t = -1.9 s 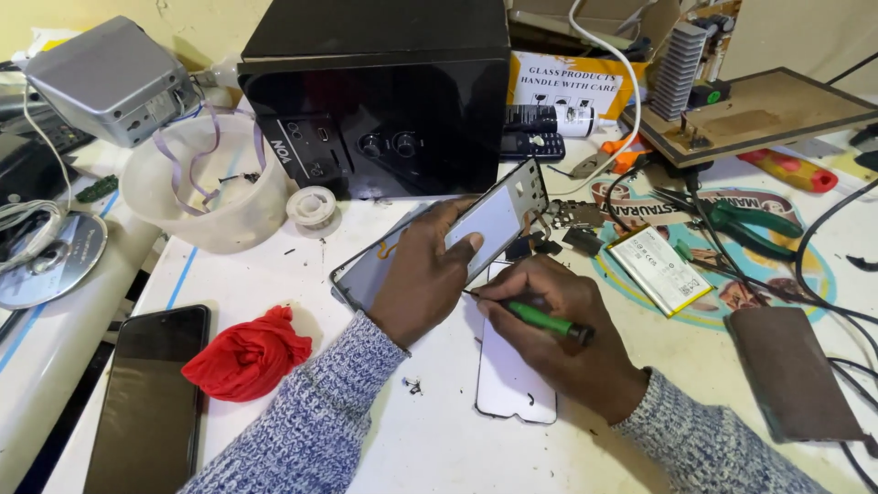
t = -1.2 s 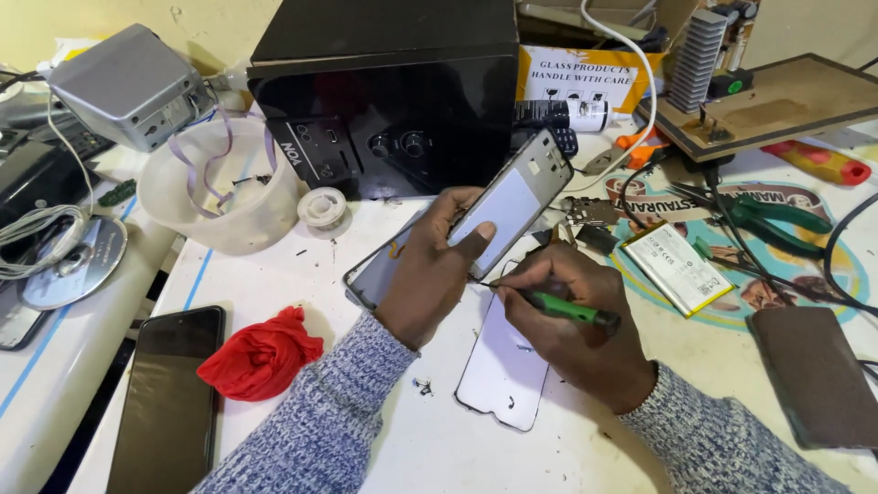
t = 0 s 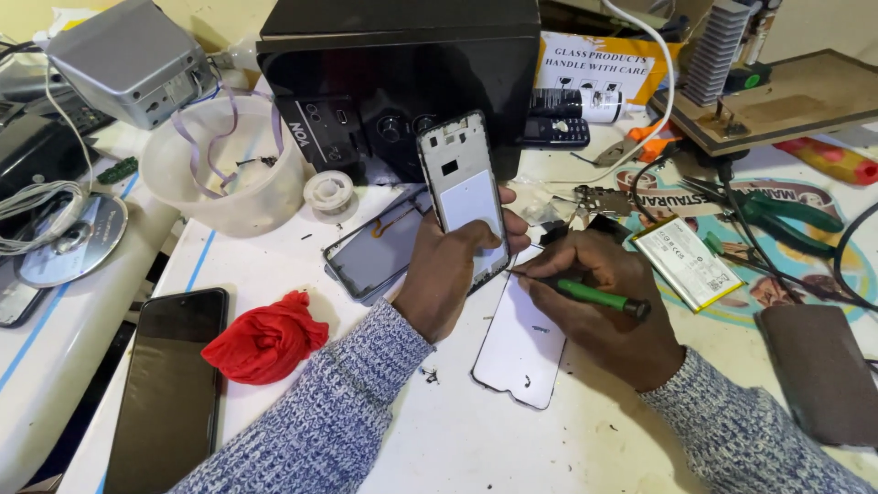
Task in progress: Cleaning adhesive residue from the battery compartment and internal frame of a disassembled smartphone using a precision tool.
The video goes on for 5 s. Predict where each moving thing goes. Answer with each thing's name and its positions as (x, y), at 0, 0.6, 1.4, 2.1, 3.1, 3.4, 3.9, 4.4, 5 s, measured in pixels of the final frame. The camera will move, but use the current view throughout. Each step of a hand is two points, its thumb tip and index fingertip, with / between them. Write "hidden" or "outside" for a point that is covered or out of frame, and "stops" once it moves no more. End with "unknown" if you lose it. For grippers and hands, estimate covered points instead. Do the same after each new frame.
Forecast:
gray smartphone internal frame: (464, 203) (463, 205) (461, 203) (462, 205) (461, 205) (457, 202) (453, 190) (434, 176) (431, 175)
green precision screwdriver: (583, 291) (582, 294) (576, 301) (583, 289) (577, 299) (600, 289) (711, 303) (587, 356) (579, 359)
left hand: (490, 239)/(510, 198) (490, 242)/(509, 200) (490, 241)/(506, 199) (491, 240)/(508, 199) (491, 240)/(506, 199) (492, 234)/(505, 195) (483, 168)/(522, 170) (468, 157)/(511, 158) (478, 163)/(513, 160)
right hand: (526, 282)/(535, 278) (530, 281)/(540, 282) (514, 290)/(523, 285) (522, 280)/(527, 278) (518, 292)/(523, 285) (529, 279)/(543, 272) (621, 256)/(593, 252) (513, 304)/(536, 316) (503, 306)/(527, 322)

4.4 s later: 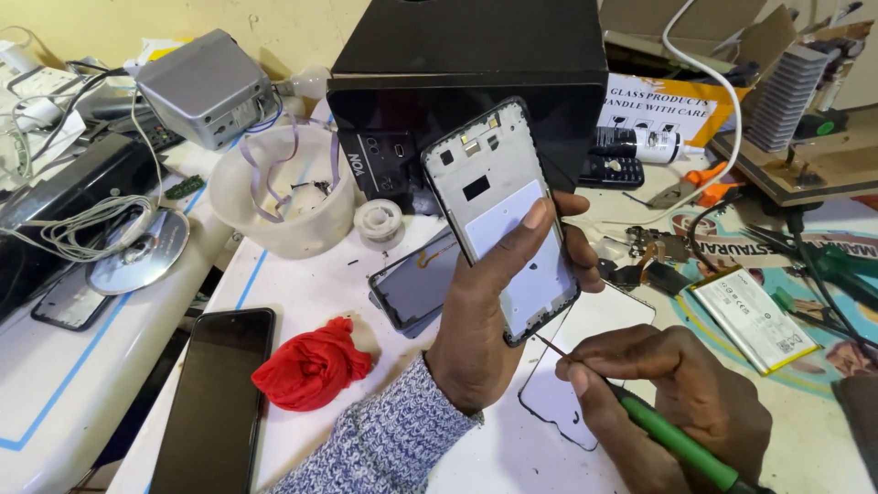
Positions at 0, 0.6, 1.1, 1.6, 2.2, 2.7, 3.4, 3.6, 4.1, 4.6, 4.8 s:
gray smartphone internal frame: (501, 222) (499, 222) (503, 233) (505, 236) (506, 232) (495, 232) (512, 221) (558, 226) (529, 328) (524, 322) (523, 322)
green precision screwdriver: (656, 424) (646, 426) (637, 431) (627, 433) (627, 432) (734, 416) (682, 324) (730, 300) (730, 284) (690, 318) (680, 314)
left hand: (541, 208)/(581, 208) (552, 215)/(584, 210) (554, 220)/(580, 229) (552, 221)/(585, 248) (555, 217)/(579, 234) (524, 203)/(564, 211) (542, 218)/(562, 170) (540, 205)/(605, 186) (567, 234)/(593, 289) (565, 232)/(572, 298) (567, 235)/(582, 300)
right hand: (572, 358)/(597, 372) (561, 358)/(586, 377) (556, 376)/(571, 383) (551, 380)/(571, 386) (555, 381)/(575, 375) (642, 333)/(642, 306) (590, 298)/(606, 294) (633, 280)/(654, 263) (661, 257)/(639, 229) (616, 301)/(617, 288) (607, 299)/(610, 292)

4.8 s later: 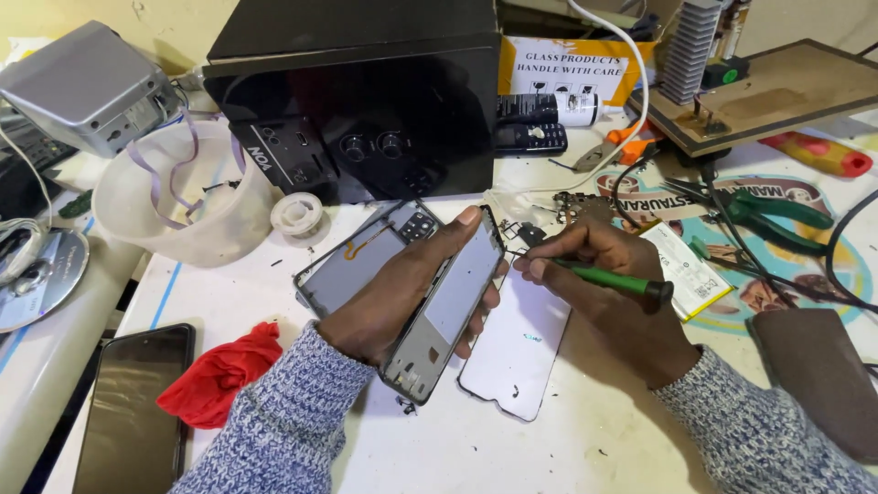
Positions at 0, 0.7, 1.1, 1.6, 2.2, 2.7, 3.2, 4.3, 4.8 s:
green precision screwdriver: (597, 276) (592, 292) (585, 302) (579, 306) (612, 291) (618, 292) (614, 285) (616, 280) (627, 280)
white phone screen panel: (516, 339) (539, 353) (544, 349) (537, 334) (538, 317) stops
left hand: (476, 210)/(504, 274) (483, 213)/(495, 278) (484, 215)/(493, 273) (479, 211)/(496, 272) (468, 218)/(519, 289) (456, 207)/(511, 281) (457, 207)/(514, 278) (474, 216)/(516, 286) (480, 220)/(515, 291)
right hand: (528, 270)/(532, 263) (525, 285)/(531, 283) (519, 297)/(527, 299) (526, 284)/(534, 284) (556, 264)/(550, 252) (540, 273)/(538, 260) (541, 268)/(536, 258) (543, 264)/(542, 258) (548, 267)/(549, 261)

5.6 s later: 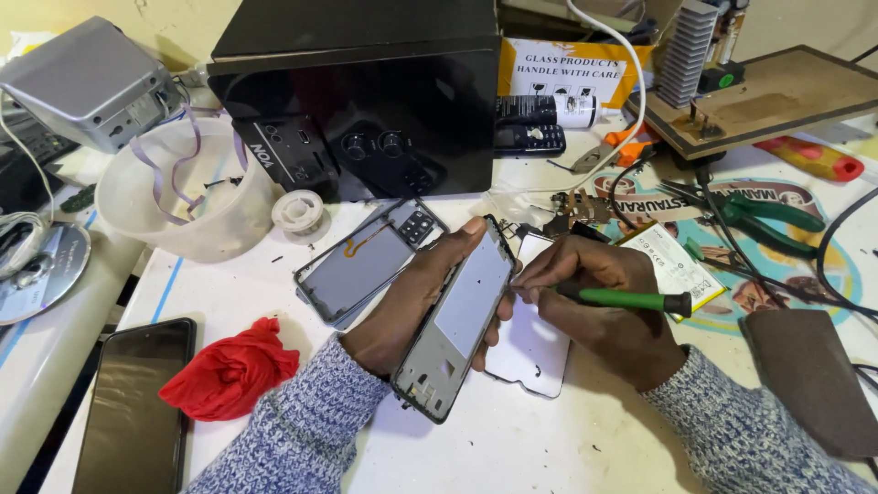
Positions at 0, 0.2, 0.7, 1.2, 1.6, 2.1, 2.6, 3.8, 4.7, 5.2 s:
gray smartphone internal frame: (457, 317) (457, 318) (460, 301) (477, 322) (474, 309) (475, 315) (473, 308) (466, 311) (453, 289) (450, 278)
green precision screwdriver: (608, 296) (608, 288) (644, 272) (604, 312) (682, 312) (735, 272) (672, 316) (618, 314) (563, 355) (555, 362)
left hand: (481, 218)/(508, 284) (481, 219)/(509, 283) (463, 205)/(505, 258) (480, 217)/(536, 280) (460, 213)/(545, 276) (455, 215)/(547, 271) (459, 213)/(539, 260) (482, 222)/(517, 273) (465, 205)/(491, 284) (450, 191)/(489, 246)
right hand: (534, 296)/(532, 294) (533, 274)/(543, 278) (579, 234)/(564, 223) (582, 245)/(577, 242) (581, 265)/(562, 257) (636, 202)/(619, 266) (572, 278)/(585, 257) (539, 281)/(549, 282) (494, 342)/(501, 344) (489, 348)/(501, 343)

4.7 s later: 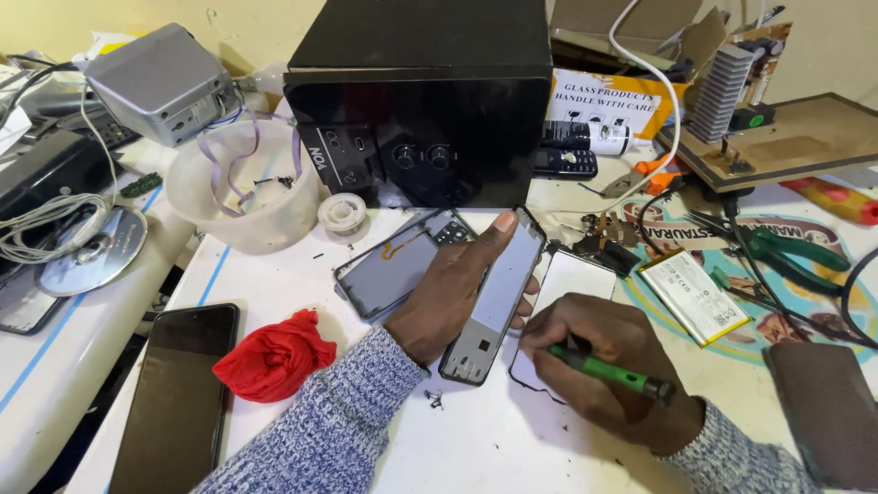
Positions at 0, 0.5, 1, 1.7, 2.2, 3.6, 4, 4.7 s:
gray smartphone internal frame: (494, 295) (490, 286) (491, 285) (486, 266) (480, 261) (473, 241) (472, 243) (464, 246)
green precision screwdriver: (595, 366) (587, 373) (577, 407) (580, 389) (580, 385) (559, 380) (557, 385) (575, 373)
left hand: (514, 217)/(529, 294) (499, 203)/(528, 259) (497, 204)/(529, 257) (463, 188)/(531, 222) (497, 210)/(518, 223) (489, 209)/(499, 176) (489, 209)/(497, 178) (481, 212)/(489, 177)
right hand: (528, 350)/(535, 352) (523, 355)/(536, 351) (515, 386)/(525, 393) (518, 370)/(532, 374) (511, 364)/(519, 361) (512, 353)/(508, 340) (508, 359)/(504, 348) (534, 345)/(525, 341)

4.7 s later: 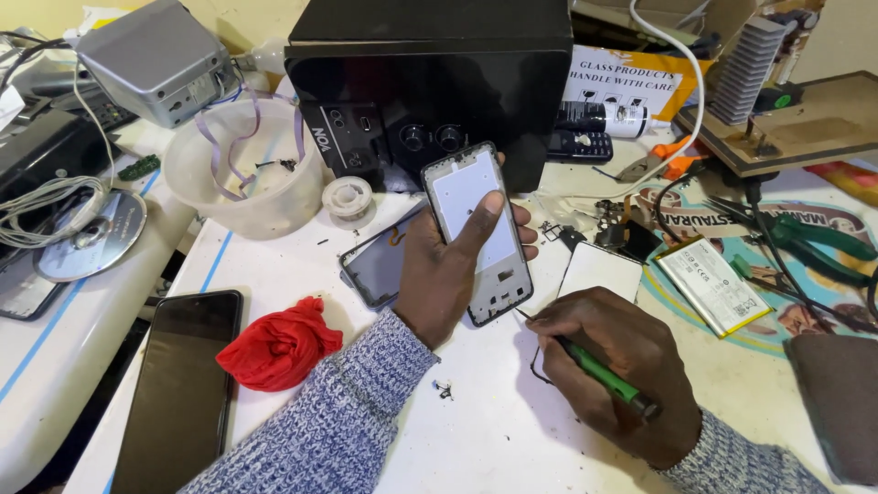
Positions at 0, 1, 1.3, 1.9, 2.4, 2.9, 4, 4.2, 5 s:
gray smartphone internal frame: (477, 233) (478, 231) (472, 233) (473, 234) (467, 232) (469, 232) (477, 238) (480, 244) (512, 240)
green precision screwdriver: (593, 366) (601, 351) (596, 355) (594, 354) (583, 356) (583, 356) (609, 332) (595, 354) (700, 320)
left hand: (497, 197)/(503, 161) (497, 196)/(502, 158) (491, 192)/(506, 203) (494, 193)/(505, 201) (484, 189)/(496, 200) (483, 188)/(494, 199) (491, 185)/(503, 198) (497, 190)/(508, 192) (541, 216)/(536, 158)
right hand: (550, 338)/(540, 333) (565, 329)/(550, 314) (558, 331)/(549, 324) (556, 332)/(546, 321) (546, 331)/(540, 315) (546, 333)/(536, 311) (546, 310)/(551, 298) (551, 305)/(559, 307) (597, 280)/(598, 294)

